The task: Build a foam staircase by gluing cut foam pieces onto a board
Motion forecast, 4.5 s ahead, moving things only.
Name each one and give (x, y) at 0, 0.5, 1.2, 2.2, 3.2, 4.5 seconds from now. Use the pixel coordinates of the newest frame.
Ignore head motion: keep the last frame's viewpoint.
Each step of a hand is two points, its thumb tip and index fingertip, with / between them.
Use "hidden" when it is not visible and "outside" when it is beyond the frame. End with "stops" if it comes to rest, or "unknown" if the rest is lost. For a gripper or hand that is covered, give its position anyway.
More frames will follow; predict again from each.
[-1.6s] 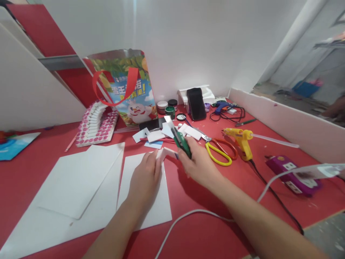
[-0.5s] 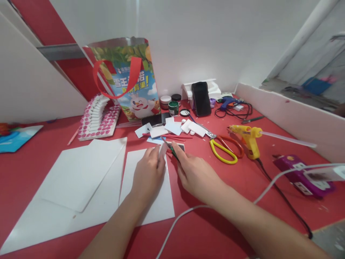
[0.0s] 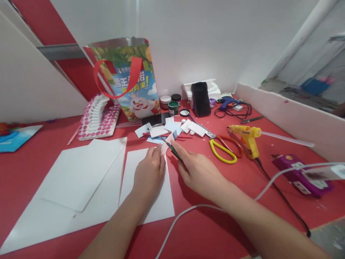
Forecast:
green utility knife: (175, 152) (177, 153) (182, 155) (180, 159) (195, 135) (188, 135)
small white foam rectangle: (164, 148) (164, 147) (172, 153) (172, 152) (166, 149) (168, 152)
white foam piece with blue end: (173, 135) (172, 136) (176, 155) (185, 153) (187, 151) hidden
left hand: (162, 154)/(162, 145) (159, 154)/(160, 144) (170, 156)/(171, 149) (170, 159)/(171, 146) (163, 151)/(160, 147) (170, 157)/(167, 144)
right hand: (181, 162)/(172, 142) (182, 162)/(174, 142) (189, 174)/(181, 147) (195, 181)/(184, 155) (183, 148)/(191, 145) (178, 147)/(181, 148)

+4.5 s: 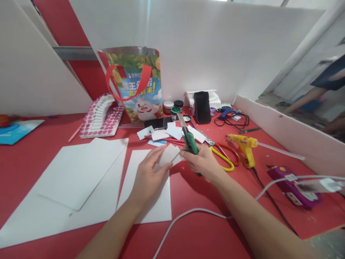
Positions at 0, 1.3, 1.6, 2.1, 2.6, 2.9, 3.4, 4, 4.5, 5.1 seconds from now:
green utility knife: (190, 140) (205, 139) (205, 140) (204, 142) (197, 142) (196, 145) (190, 147) (197, 140) stops
small white foam rectangle: (170, 156) (177, 157) (177, 160) (176, 164) (176, 163) (181, 164) (176, 169) (179, 160) (174, 162) (174, 161)
left hand: (171, 161)/(168, 148) (175, 162)/(177, 157) (177, 165)/(178, 160) (176, 165)/(180, 166) (175, 160)/(169, 180) (172, 158)/(173, 157) (174, 159)/(173, 154) (182, 167)/(178, 159) (177, 165)/(177, 163) (176, 166)/(176, 166)
right hand: (180, 152)/(182, 153) (184, 148)/(180, 144) (183, 150)/(179, 146) (180, 155)/(178, 152) (179, 153)/(178, 150) (181, 154)/(180, 151) (176, 158)/(176, 156) (180, 151)/(180, 149) (176, 157)/(174, 153) (178, 154)/(178, 153)

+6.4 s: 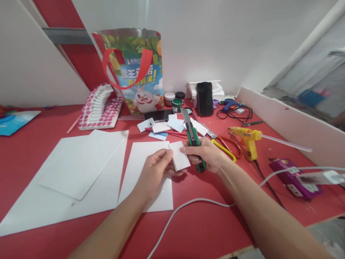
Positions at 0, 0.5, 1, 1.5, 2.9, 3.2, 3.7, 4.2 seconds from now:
small white foam rectangle: (180, 155) (181, 154) (181, 156) (185, 153) (189, 158) (187, 157) stops
left hand: (178, 150)/(177, 158) (179, 155)/(180, 153) (179, 157)/(180, 150) (175, 152)/(171, 151) (189, 165)/(186, 159) (191, 164)/(186, 154) (176, 156)/(178, 152) (175, 153)/(180, 154)
right hand: (179, 150)/(187, 151) (184, 147)/(188, 147) (182, 149)/(188, 148) (183, 149)/(195, 149) (191, 150)/(201, 151) (189, 157)/(199, 155) (188, 157)/(196, 155) (188, 157)/(195, 155)

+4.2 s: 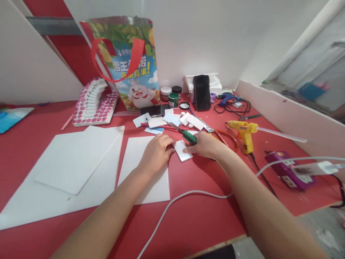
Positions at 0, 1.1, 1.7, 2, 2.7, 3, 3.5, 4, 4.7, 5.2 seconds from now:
green utility knife: (188, 136) (191, 134) (194, 149) (191, 148) (191, 151) (197, 161) (220, 173) (187, 131) (181, 137) (197, 127)
small white foam rectangle: (183, 150) (184, 151) (183, 150) (183, 150) (183, 150) (182, 150) (183, 151) (172, 141) (172, 143) (180, 154)
left hand: (171, 147)/(176, 148) (187, 158)/(184, 151) (186, 158)/(183, 152) (186, 159)/(183, 152) (187, 158)/(183, 151) (187, 159)/(183, 152) (185, 159)/(184, 148) (173, 152)/(166, 120) (174, 155)/(164, 126) (182, 160)/(181, 145)
right hand: (184, 150)/(192, 149) (186, 145)/(192, 144) (200, 158)/(192, 142) (197, 158)/(190, 143) (200, 162)/(192, 147) (211, 175)/(198, 156) (226, 183)/(215, 164) (178, 125)/(183, 134) (178, 136)/(176, 144) (198, 137)/(195, 134)

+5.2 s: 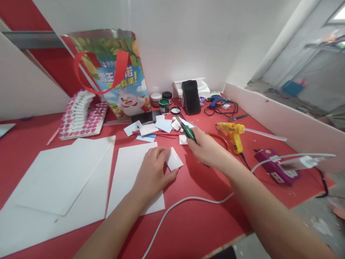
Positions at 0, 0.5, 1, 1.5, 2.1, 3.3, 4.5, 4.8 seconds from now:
green utility knife: (188, 132) (183, 157) (177, 156) (190, 173) (184, 128) (180, 139) (184, 155) (181, 156)
small white foam rectangle: (173, 160) (173, 159) (171, 160) (172, 159) (165, 150) (169, 151) (171, 157) (170, 157)
left hand: (175, 166)/(173, 151) (176, 167)/(171, 153) (176, 166)/(171, 153) (177, 166)/(171, 150) (168, 160)/(154, 137) (171, 164)/(161, 139) (175, 164)/(169, 150) (177, 164)/(169, 150)
right hand: (188, 142)/(186, 139) (189, 166)/(184, 150) (189, 174)/(180, 149) (214, 200)/(191, 170) (174, 132)/(181, 137) (170, 148)/(180, 148) (188, 163)/(182, 153) (187, 165)/(181, 150)

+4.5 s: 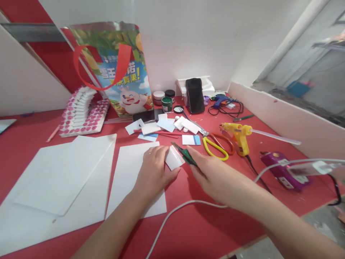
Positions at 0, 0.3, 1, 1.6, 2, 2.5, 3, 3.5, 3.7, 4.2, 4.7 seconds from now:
green utility knife: (187, 156) (184, 157) (179, 157) (189, 170) (197, 145) (147, 132) (169, 143) (170, 139) (177, 134) (164, 136) (165, 138)
small white foam rectangle: (174, 158) (173, 158) (172, 160) (171, 158) (161, 146) (140, 144) (155, 153) (150, 150) (145, 149) (146, 149) (147, 146)
small white foam rectangle: hidden hidden hidden hidden hidden hidden hidden (153, 148) (161, 140) (153, 144) (156, 140)
left hand: (178, 165)/(172, 151) (180, 166)/(172, 150) (180, 164)/(174, 149) (176, 164)/(170, 149) (162, 153)/(157, 139) (130, 139)/(144, 137) (163, 161)/(159, 139) (149, 146)/(153, 147) (146, 144)/(149, 146) (147, 146)/(148, 146) (151, 146)/(150, 143)
right hand: (192, 165)/(185, 154) (190, 167)/(184, 151) (197, 178)/(182, 152) (216, 193)/(194, 163) (198, 158)/(204, 158) (152, 145)/(165, 151) (158, 146)/(170, 153) (157, 149)/(167, 151) (165, 142)/(173, 146) (154, 153)/(162, 149) (160, 148)/(164, 148)

